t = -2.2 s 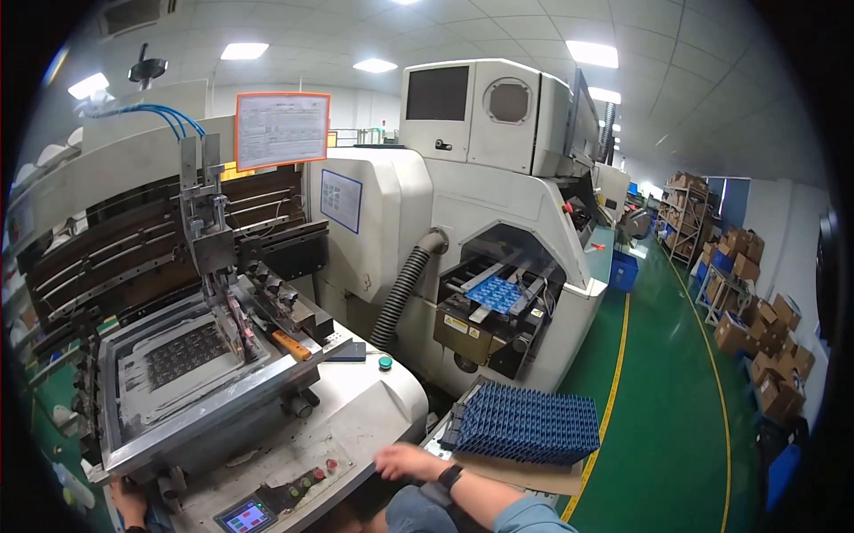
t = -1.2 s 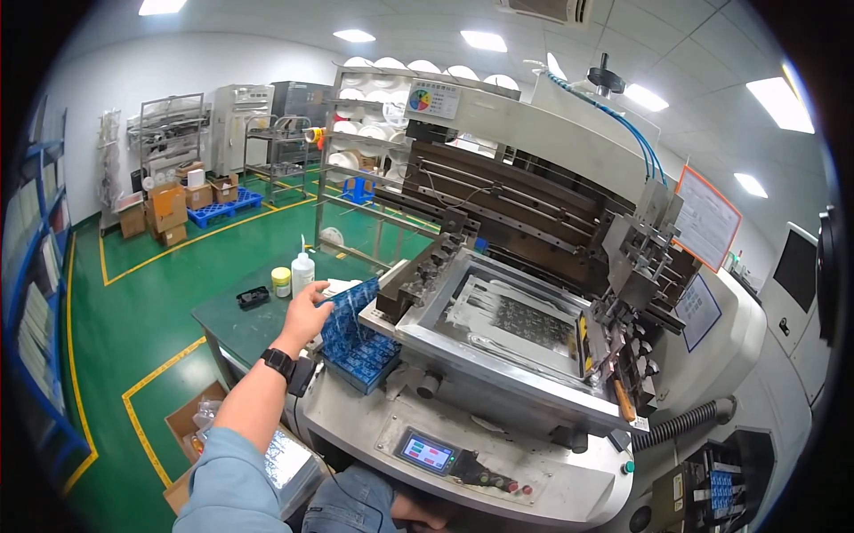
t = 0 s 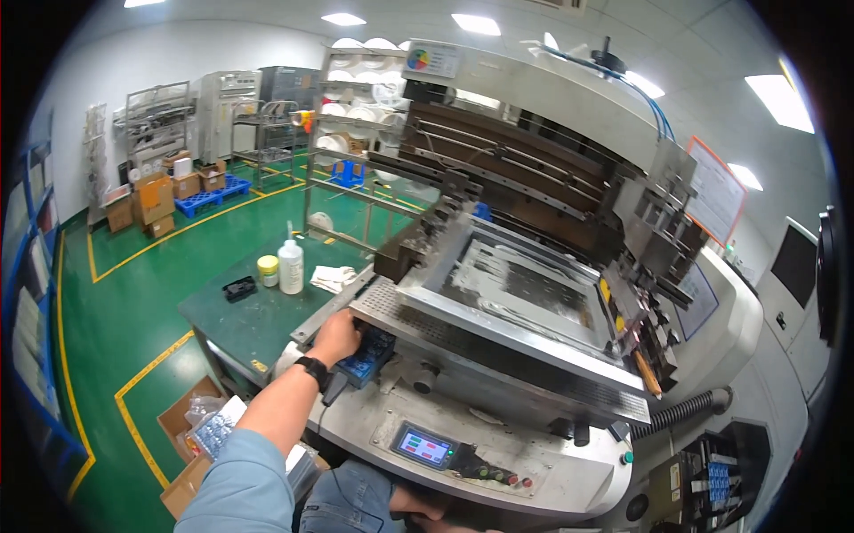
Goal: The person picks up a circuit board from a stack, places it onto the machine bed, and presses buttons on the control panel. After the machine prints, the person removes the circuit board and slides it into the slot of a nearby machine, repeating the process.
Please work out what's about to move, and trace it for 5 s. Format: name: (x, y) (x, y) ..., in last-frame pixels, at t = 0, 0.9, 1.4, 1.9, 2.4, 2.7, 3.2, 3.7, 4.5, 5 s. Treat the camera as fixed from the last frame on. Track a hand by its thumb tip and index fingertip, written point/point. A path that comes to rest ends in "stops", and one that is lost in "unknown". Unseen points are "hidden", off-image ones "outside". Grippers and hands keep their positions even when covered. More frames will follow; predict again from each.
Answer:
blue circuit board: hidden (519, 341) (527, 342) (594, 400) (605, 412) stops
blue circuit board: (370, 349) (365, 369) (364, 369) (364, 369) (328, 291) (298, 272) (483, 334) (519, 344) stops
left hand: (359, 327)/(359, 318) (356, 347)/(360, 338) (358, 345)/(360, 338) (354, 344)/(357, 334) (318, 307)/(316, 298) (276, 285)/(263, 264) (451, 319)/(449, 304) (500, 322)/(498, 313) (480, 337)/(480, 334) (478, 337)/(479, 334)
right hand: outside/(485, 530) (564, 369)/(567, 369) (562, 361)/(563, 362) (630, 425)/(625, 429) (636, 436)/(634, 442) (648, 420)/(645, 419) (551, 385)/(557, 369) (545, 373)/(553, 358) (541, 374)/(547, 362) (539, 375)/(545, 364)

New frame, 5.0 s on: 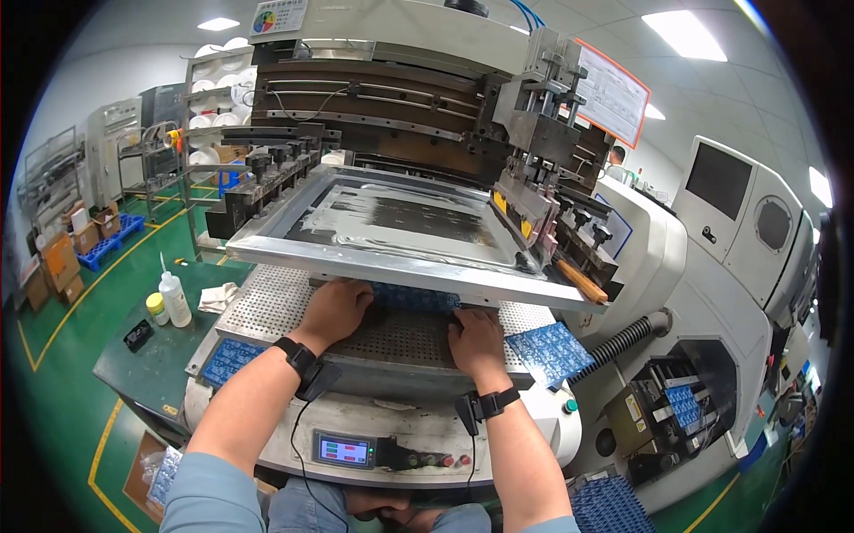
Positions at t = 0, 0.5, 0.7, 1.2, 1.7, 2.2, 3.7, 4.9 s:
left hand: (367, 297)/(369, 294) (365, 302)/(379, 300) (370, 305)/(383, 304) (369, 312)/(388, 299) (204, 334)/(198, 318) (265, 349)/(250, 328) (233, 302)/(219, 284) (248, 306)/(240, 288)
right hand: (455, 325)/(460, 311) (454, 325)/(460, 310) (455, 325)/(460, 311) (458, 322)/(461, 309) (446, 362)/(444, 354) (541, 424)/(555, 409) (567, 425)/(602, 414) (569, 427)/(592, 418)

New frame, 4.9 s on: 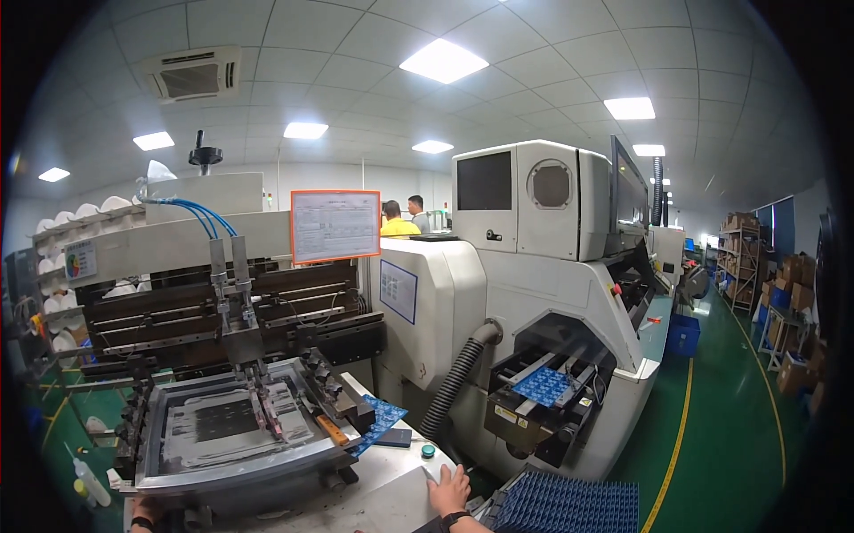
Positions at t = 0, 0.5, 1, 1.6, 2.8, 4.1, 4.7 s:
left hand: (170, 497)/(157, 485) (169, 504)/(151, 492) (171, 505)/(147, 489) (170, 505)/(150, 490) outside outside outside
right hand: (429, 483)/(446, 467) (430, 483)/(446, 467) (431, 482)/(448, 465) (432, 483)/(448, 467) (443, 501)/(457, 488) (430, 502)/(438, 494) (433, 497)/(445, 496)

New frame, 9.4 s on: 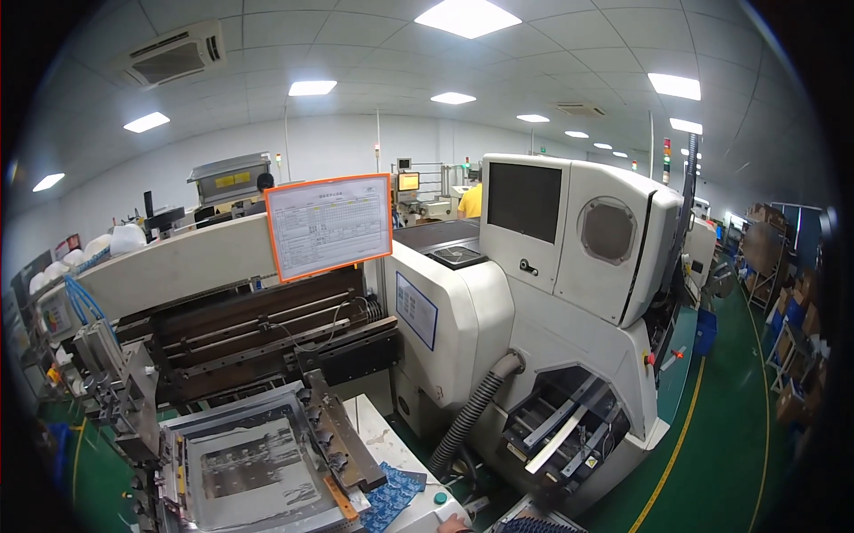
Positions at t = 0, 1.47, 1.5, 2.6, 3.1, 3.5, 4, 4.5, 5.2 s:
blue circuit board: (394, 494) (394, 494) (394, 494) (394, 494) (389, 502) (423, 497) (536, 465) (535, 465) (548, 450)
right hand: (439, 530)/(450, 513) (432, 528)/(437, 522) (433, 526)/(436, 520) (404, 529)/(404, 528) (394, 521)/(390, 522) (436, 522)/(432, 522) (542, 489)/(537, 488) (542, 487)/(537, 487) (557, 470)/(551, 470)

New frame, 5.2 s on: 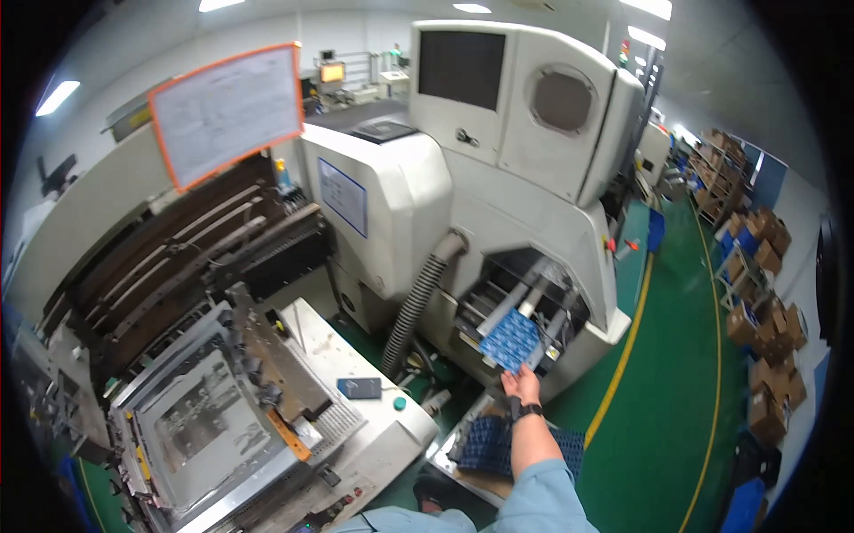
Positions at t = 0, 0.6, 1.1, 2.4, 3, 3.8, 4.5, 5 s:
blue circuit board: hidden hidden hidden hidden hidden (240, 466) (244, 425) (297, 431)
right hand: (522, 362)/(515, 362) (507, 384)/(502, 391) (438, 429)/(437, 435) (405, 461)/(402, 472) (372, 499)/(369, 498) (295, 468)/(292, 460) (277, 402)/(279, 398) (339, 395)/(336, 399)

